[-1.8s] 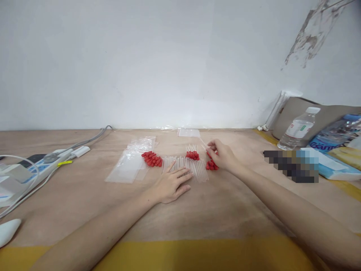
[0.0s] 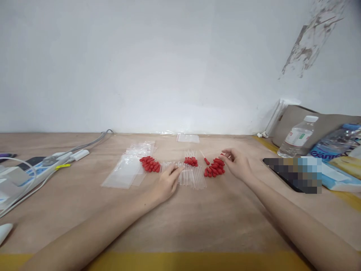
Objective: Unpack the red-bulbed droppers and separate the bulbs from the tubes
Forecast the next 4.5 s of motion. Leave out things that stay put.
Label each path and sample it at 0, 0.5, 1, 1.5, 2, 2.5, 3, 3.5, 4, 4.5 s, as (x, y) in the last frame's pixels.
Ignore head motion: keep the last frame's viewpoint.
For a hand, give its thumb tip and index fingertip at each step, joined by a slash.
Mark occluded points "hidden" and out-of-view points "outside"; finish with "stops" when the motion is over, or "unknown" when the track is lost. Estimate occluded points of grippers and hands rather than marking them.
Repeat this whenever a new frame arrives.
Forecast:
clear dropper tube: (184, 170) (200, 177) (202, 179) (202, 179) hidden hidden hidden hidden hidden hidden
red dropper bulb: (206, 161) (206, 161) (206, 161) (204, 160) (198, 159) (191, 189) (191, 192) (213, 163) (224, 149) (220, 154)
clear dropper tube: (202, 154) (202, 154) (202, 154) (201, 153) (191, 156) (187, 188) (188, 192) (185, 186) (192, 164) (203, 178)
left hand: (178, 174)/(186, 169) (201, 181)/(203, 181) (185, 187)/(189, 182) (183, 187)/(187, 183) (179, 180)/(181, 165) (188, 188)/(190, 185) (185, 192)/(189, 192) (180, 187)/(185, 187) (188, 171)/(195, 166) (208, 183)/(205, 181)
right hand: (221, 156)/(221, 152) (220, 154)/(222, 156) (221, 153)/(220, 156) (203, 157)/(209, 157) (200, 158)/(200, 156) (193, 190)/(190, 182) (195, 192)/(190, 188) (208, 187)/(200, 183) (223, 149)/(225, 150) (219, 153)/(219, 156)

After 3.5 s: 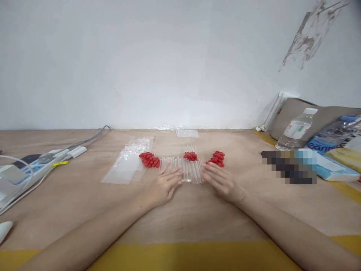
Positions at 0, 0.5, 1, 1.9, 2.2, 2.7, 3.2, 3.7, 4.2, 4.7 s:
red dropper bulb: (212, 159) (224, 143) (220, 149) (221, 154) hidden hidden hidden hidden hidden hidden
clear dropper tube: (186, 181) (192, 159) (203, 172) (205, 175) hidden hidden hidden hidden hidden hidden
red dropper bulb: hidden hidden hidden (194, 155) (196, 149) (195, 179) (193, 180) (211, 156) (225, 138) (219, 149)
clear dropper tube: hidden hidden hidden hidden (191, 144) (189, 178) (189, 180) (186, 177) (191, 160) (201, 171)
left hand: (180, 182)/(185, 181) (188, 166)/(194, 161) (208, 177)/(204, 175) (188, 185)/(191, 178) (184, 179)/(188, 171) (187, 178)/(189, 175) (187, 179)/(187, 180) (180, 176)/(182, 177) (183, 168)/(190, 166) (204, 177)/(199, 178)
right hand: (208, 181)/(200, 177) (222, 144)/(224, 145) (218, 148)/(218, 151) (191, 152)/(196, 155) (196, 148)/(199, 152) (198, 180)/(199, 180) (194, 183)/(190, 180) (206, 180)/(199, 176) (224, 141)/(224, 140) (220, 149)/(222, 149)

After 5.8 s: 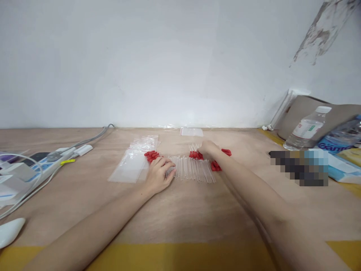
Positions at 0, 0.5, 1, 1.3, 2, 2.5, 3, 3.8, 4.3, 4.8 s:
red dropper bulb: (200, 155) (202, 175) (196, 184) (197, 187) (221, 149) (224, 148) (225, 150) hidden hidden hidden
clear dropper tube: hidden (192, 172) (191, 184) (191, 186) (179, 159) (187, 166) hidden hidden hidden hidden
red dropper bulb: hidden hidden hidden hidden (203, 156) (203, 156) (203, 156) (206, 151) (201, 178) (196, 179)
clear dropper tube: hidden hidden hidden hidden hidden hidden (202, 149) (203, 143) (194, 177) (194, 180)
left hand: (174, 169)/(175, 167) (183, 178)/(186, 167) (187, 186)/(188, 187) (186, 187)/(187, 189) (176, 164)/(179, 162) (192, 178)/(190, 165) (186, 179)/(189, 169) (185, 178)/(186, 163) (189, 178)/(194, 169) (191, 180)/(191, 181)
right hand: (200, 153)/(202, 153) (199, 175)/(197, 171) (198, 187)/(196, 185) (201, 189)/(196, 185) (222, 153)/(219, 148) (225, 148)/(227, 148) (228, 143)/(229, 146) (202, 146)/(207, 148) (203, 178)/(199, 174) (198, 181)/(195, 178)

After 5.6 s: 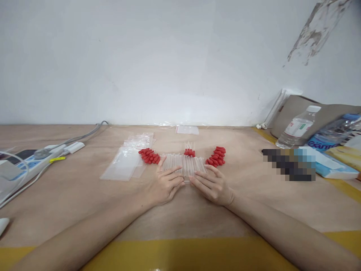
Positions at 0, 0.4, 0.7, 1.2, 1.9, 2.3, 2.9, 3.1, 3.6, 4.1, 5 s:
red dropper bulb: (204, 160) (211, 152) (215, 147) (221, 140) (216, 151) (220, 146) hidden hidden hidden hidden hidden
clear dropper tube: (186, 181) (182, 173) (185, 162) (195, 164) hidden hidden hidden hidden hidden hidden hidden
red dropper bulb: hidden hidden hidden hidden hidden hidden hidden hidden (194, 150) (187, 150) (191, 184)
clear dropper tube: hidden hidden hidden hidden hidden hidden hidden hidden hidden (181, 144) (186, 184)
left hand: (183, 182)/(184, 185) (175, 174)/(179, 173) (179, 167)/(185, 163) (193, 167)/(195, 169) (181, 177)/(183, 172) (179, 175)/(182, 171) (179, 175)/(182, 172) (180, 175)/(181, 173) (180, 175)/(180, 175) (175, 169)/(178, 157) (183, 183)/(181, 186)
right hand: (197, 183)/(190, 182) (210, 174)/(204, 169) (214, 150)/(212, 147) (223, 142)/(223, 140) (216, 153)/(218, 154) (219, 145)/(220, 147) (192, 145)/(197, 150) (183, 152)/(193, 152) (187, 152)/(193, 151) (189, 151)/(193, 156) (193, 185)/(191, 182)

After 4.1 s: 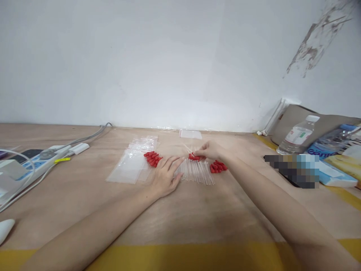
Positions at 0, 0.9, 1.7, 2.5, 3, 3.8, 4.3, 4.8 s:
red dropper bulb: (192, 154) (198, 188) (219, 158) (220, 163) (219, 153) hidden hidden hidden
clear dropper tube: (187, 148) (192, 187) (187, 169) (209, 174) hidden hidden hidden hidden
red dropper bulb: hidden hidden hidden hidden hidden (201, 150) (193, 178) (191, 185)
clear dropper tube: hidden hidden hidden hidden hidden (197, 144) (185, 178) (187, 186)
left hand: (182, 172)/(185, 160) (189, 187)/(187, 189) (179, 172)/(184, 170) (213, 183)/(209, 178) (180, 179)/(182, 179) (179, 179)/(182, 175) (183, 177)/(187, 174) (186, 184)/(185, 187)
right hand: (194, 155)/(198, 159) (199, 189)/(197, 186) (222, 163)/(216, 157) (221, 163)/(218, 164) (218, 153)/(216, 153) (202, 149)/(205, 155) (195, 180)/(198, 179) (193, 186)/(190, 185)

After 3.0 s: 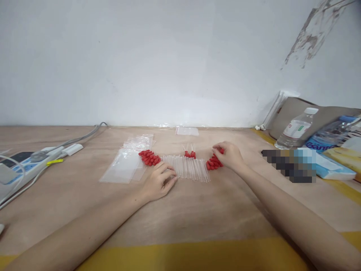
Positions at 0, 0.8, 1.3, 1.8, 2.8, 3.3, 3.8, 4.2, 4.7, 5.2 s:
red dropper bulb: hidden (197, 147) (188, 176) (186, 183) (218, 145) (212, 158) hidden hidden hidden hidden
clear dropper tube: hidden (193, 141) (180, 176) (182, 184) (196, 160) hidden hidden hidden hidden hidden
red dropper bulb: hidden hidden hidden hidden hidden hidden (194, 154) (193, 154) (202, 160) (192, 182)
clear dropper tube: hidden hidden hidden hidden hidden hidden (195, 147) (193, 151) (190, 157) (186, 182)
left hand: (175, 178)/(177, 177) (174, 177)/(177, 174) (178, 175)/(182, 172) (181, 183)/(180, 185) (197, 165)/(198, 166) (185, 180)/(185, 174) (174, 175)/(176, 173) (173, 176)/(175, 174) (173, 174)/(175, 159) (182, 182)/(184, 183)
right hand: (214, 150)/(212, 150) (197, 146)/(201, 152) (190, 178)/(193, 177) (188, 185)/(186, 183) (221, 147)/(219, 146) (214, 161)/(212, 162) (211, 147)/(211, 150) (194, 152)/(197, 152) (197, 159)/(200, 159) (193, 182)/(191, 179)

